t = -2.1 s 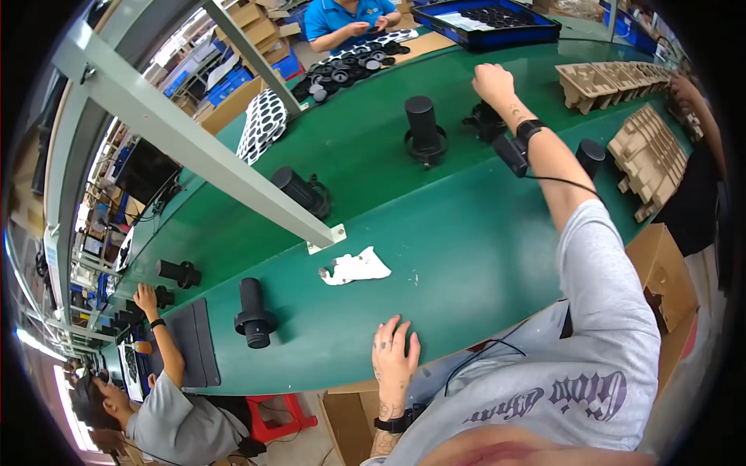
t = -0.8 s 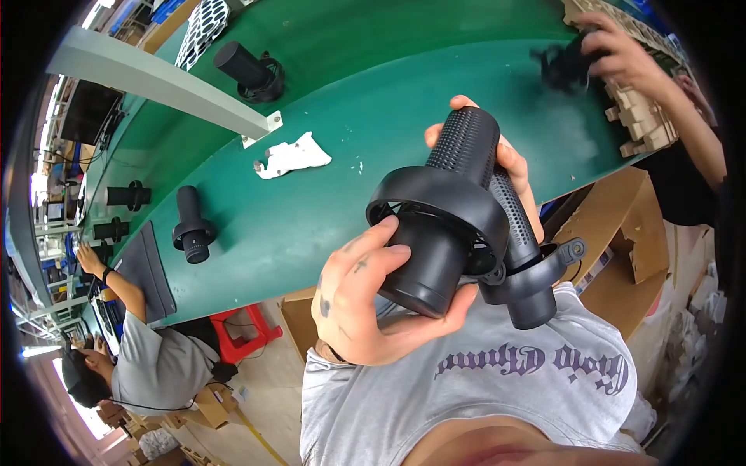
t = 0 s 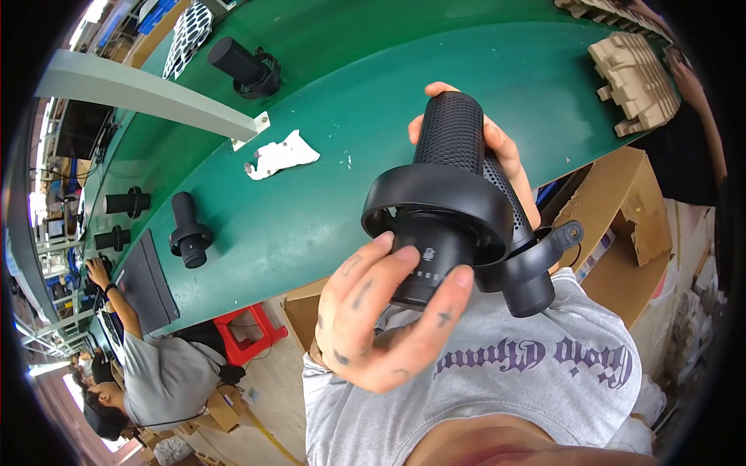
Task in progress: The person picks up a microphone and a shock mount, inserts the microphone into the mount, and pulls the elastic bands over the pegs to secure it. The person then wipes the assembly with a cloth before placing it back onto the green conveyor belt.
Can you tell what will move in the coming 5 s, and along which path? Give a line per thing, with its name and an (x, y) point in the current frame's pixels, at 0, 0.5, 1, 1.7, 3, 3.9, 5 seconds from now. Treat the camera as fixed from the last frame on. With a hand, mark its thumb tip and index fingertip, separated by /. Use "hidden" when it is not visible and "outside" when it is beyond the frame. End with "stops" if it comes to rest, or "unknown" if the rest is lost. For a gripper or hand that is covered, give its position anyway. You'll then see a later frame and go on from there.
black microphone with shock mount: (516, 247) (518, 244) (518, 251) (527, 272) (463, 203) (470, 202) (483, 227)
black microphone with shock mount: (441, 200) (435, 202) (438, 210) (448, 215) (439, 77) (454, 52) (460, 77)
left hand: (442, 265)/(465, 274) (449, 290)/(462, 299) (428, 325)/(451, 300) (497, 298)/(495, 315) (482, 263)/(434, 205) (478, 264)/(511, 264) (487, 286)/(516, 286)
right hand: (498, 123)/(422, 86) (499, 119)/(418, 92) (473, 122)/(397, 106) (495, 140)/(415, 94) (525, 81)/(493, 59) (524, 78)/(486, 55) (484, 98)/(445, 89)

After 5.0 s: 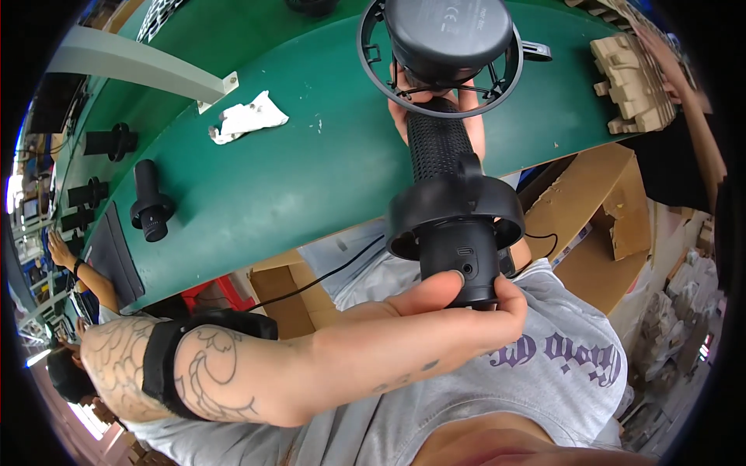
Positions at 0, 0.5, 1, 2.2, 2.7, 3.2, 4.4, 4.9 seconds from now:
black microphone with shock mount: (451, 207) (454, 196) (571, 77) stops
black microphone with shock mount: (443, 47) (457, 47) (531, 20) (523, 2) stops
black microphone with shock mount: (311, 5) (311, 5) (311, 5) outside (333, 121) (368, 129) (405, 149) (444, 126)
left hand: (451, 281)/(483, 280) (424, 265)/(472, 277) (291, 218)/(294, 188) (304, 209)/(300, 191) (351, 200)/(267, 164) (395, 210)/(330, 181) (396, 270)/(395, 252) (156, 184)/(115, 184)
right hand: (467, 71)/(423, 57) (508, 70)/(466, 43) (542, 17)/outside outside (365, 27)/(343, 38) (389, 30)/(354, 42) (378, 41)/(340, 70) (430, 34)/(388, 36)

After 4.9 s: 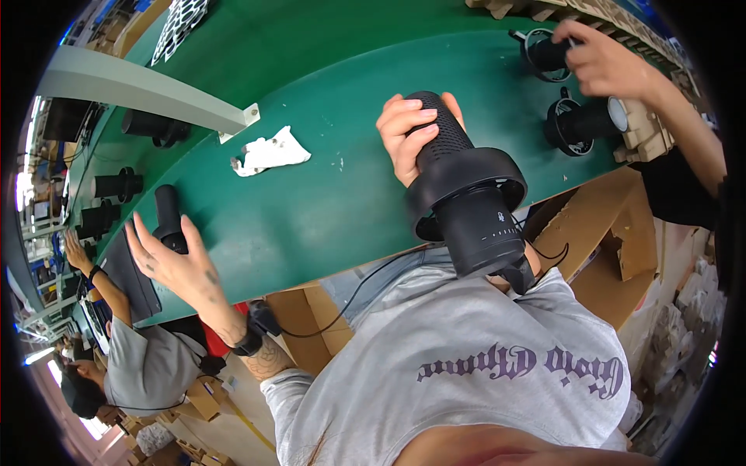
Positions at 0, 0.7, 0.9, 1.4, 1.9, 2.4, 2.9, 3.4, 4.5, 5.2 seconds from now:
black microphone with shock mount: (462, 186) (495, 102) (502, 110) (486, 130) (486, 130) (486, 130) (486, 130) (486, 130) hidden hidden
black microphone with shock mount: (170, 218) (157, 230) (155, 229) (317, 220) (415, 232) (436, 245) (449, 251) (385, 223) (406, 219) (401, 223)
left hand: (186, 222)/(145, 220) (167, 229)/(156, 255) (160, 222)/(141, 241) (312, 289)/(271, 212) (412, 314)/(349, 225) (412, 316)/(402, 286) (420, 329)/(391, 235) (420, 295)/(404, 251) (419, 265)/(333, 211) (406, 277)/(346, 230)
right hand: (451, 91)/(411, 94) (492, 73)/(514, 54) (498, 84)/(528, 57) (440, 150)/(414, 108) (409, 143)/(362, 170) (470, 201)/(389, 155) (490, 269)/(412, 186) (449, 273)/(448, 254) (425, 268)/(415, 262) (426, 264)/(421, 263)

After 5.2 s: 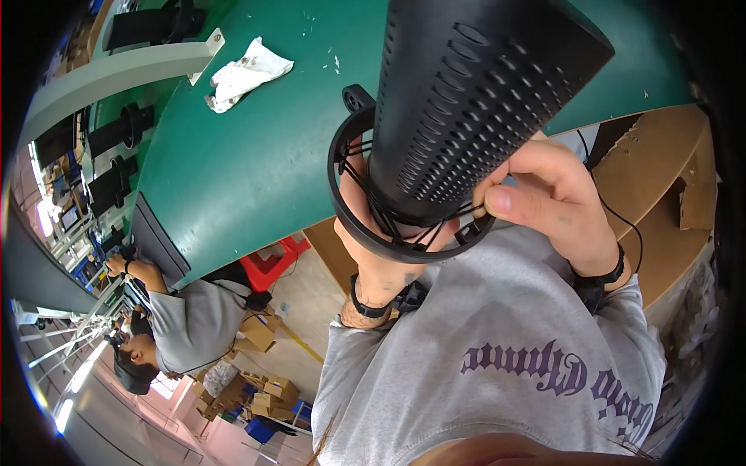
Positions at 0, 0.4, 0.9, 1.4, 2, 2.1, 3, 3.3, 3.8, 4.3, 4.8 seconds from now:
black microphone with shock mount: (449, 128) (443, 131) (508, 133) (471, 151) (501, 134) (518, 132) (538, 165) (485, 144) (471, 180) (479, 185) (500, 198)
left hand: (458, 210)/(366, 141) (469, 239)/(429, 152) (421, 247)/(397, 188) (441, 270)/(446, 234) (414, 248)/(428, 205) (410, 240)/(421, 194) (482, 259)/(459, 165) (455, 234)/(378, 155) (485, 265)/(396, 206) (495, 274)/(410, 225) (494, 276)/(487, 273)
right hand: (493, 203)/(485, 199) (532, 161)/(520, 67) (493, 172)/(456, 31) (436, 174)/(407, 42) (501, 180)/(460, 53) (512, 180)/(459, 47) (544, 165)/(539, 129) (617, 80)/(532, 26) (533, 36)/(484, 37) (525, 42)/(476, 50) (522, 45)/(479, 51)

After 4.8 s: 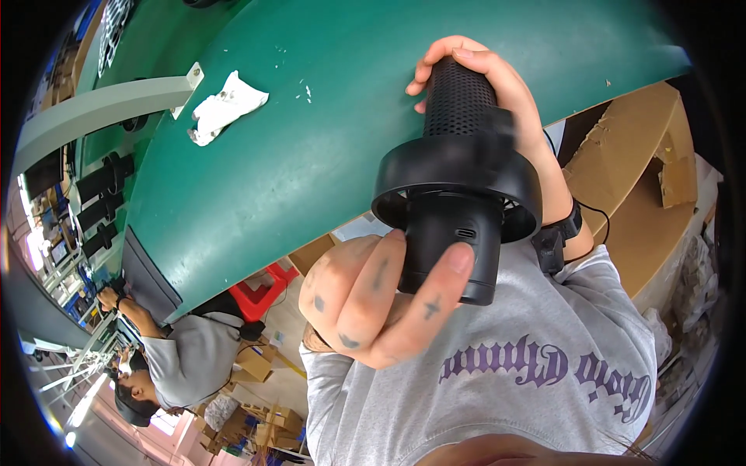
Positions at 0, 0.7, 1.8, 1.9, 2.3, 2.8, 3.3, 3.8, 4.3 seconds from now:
black microphone with shock mount: (458, 181) (470, 188) (470, 188) (475, 187) (476, 201) (480, 189) (455, 173) (464, 174) (470, 170)
left hand: (464, 253)/(452, 242) (491, 281)/(518, 292) (441, 301)/(407, 249) (437, 290)/(417, 243) (447, 300)/(440, 261) (465, 303)/(341, 165) (480, 273)/(410, 234) (486, 264)/(446, 254) (488, 277)/(516, 276)
right hand: (465, 47)/(428, 60) (475, 48)/(433, 59) (476, 104)/(459, 95) (484, 137)/(476, 142) (513, 144)/(508, 122) (536, 59)/(514, 40) (504, 49)/(477, 47) (509, 42)/(477, 37) (500, 36)/(464, 36)

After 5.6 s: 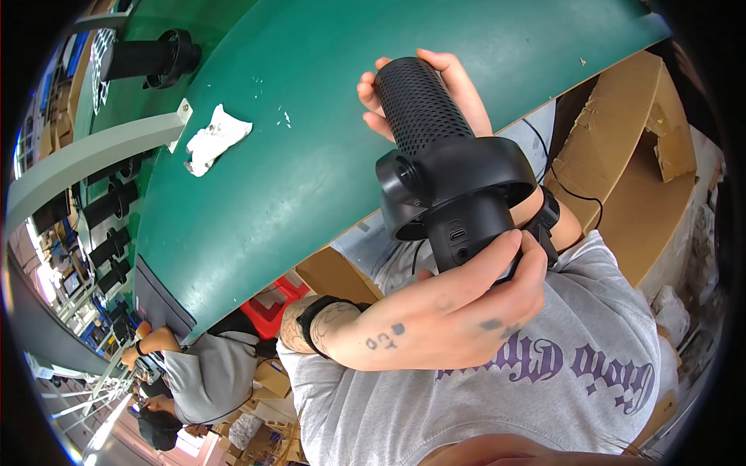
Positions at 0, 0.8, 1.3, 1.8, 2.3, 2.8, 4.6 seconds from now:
black microphone with shock mount: hidden outside outside (266, 11) (388, 96) (433, 163) (412, 167)
black microphone with shock mount: (152, 59) (152, 59) (152, 59) (154, 38) (200, 83) (218, 124) (211, 167)
left hand: (484, 286)/(494, 268) (284, 200)/(269, 173) (277, 189)/(266, 174) (277, 186)/(266, 172) (204, 203)/(152, 179) (251, 241)/(110, 245) (242, 292)/(262, 324)

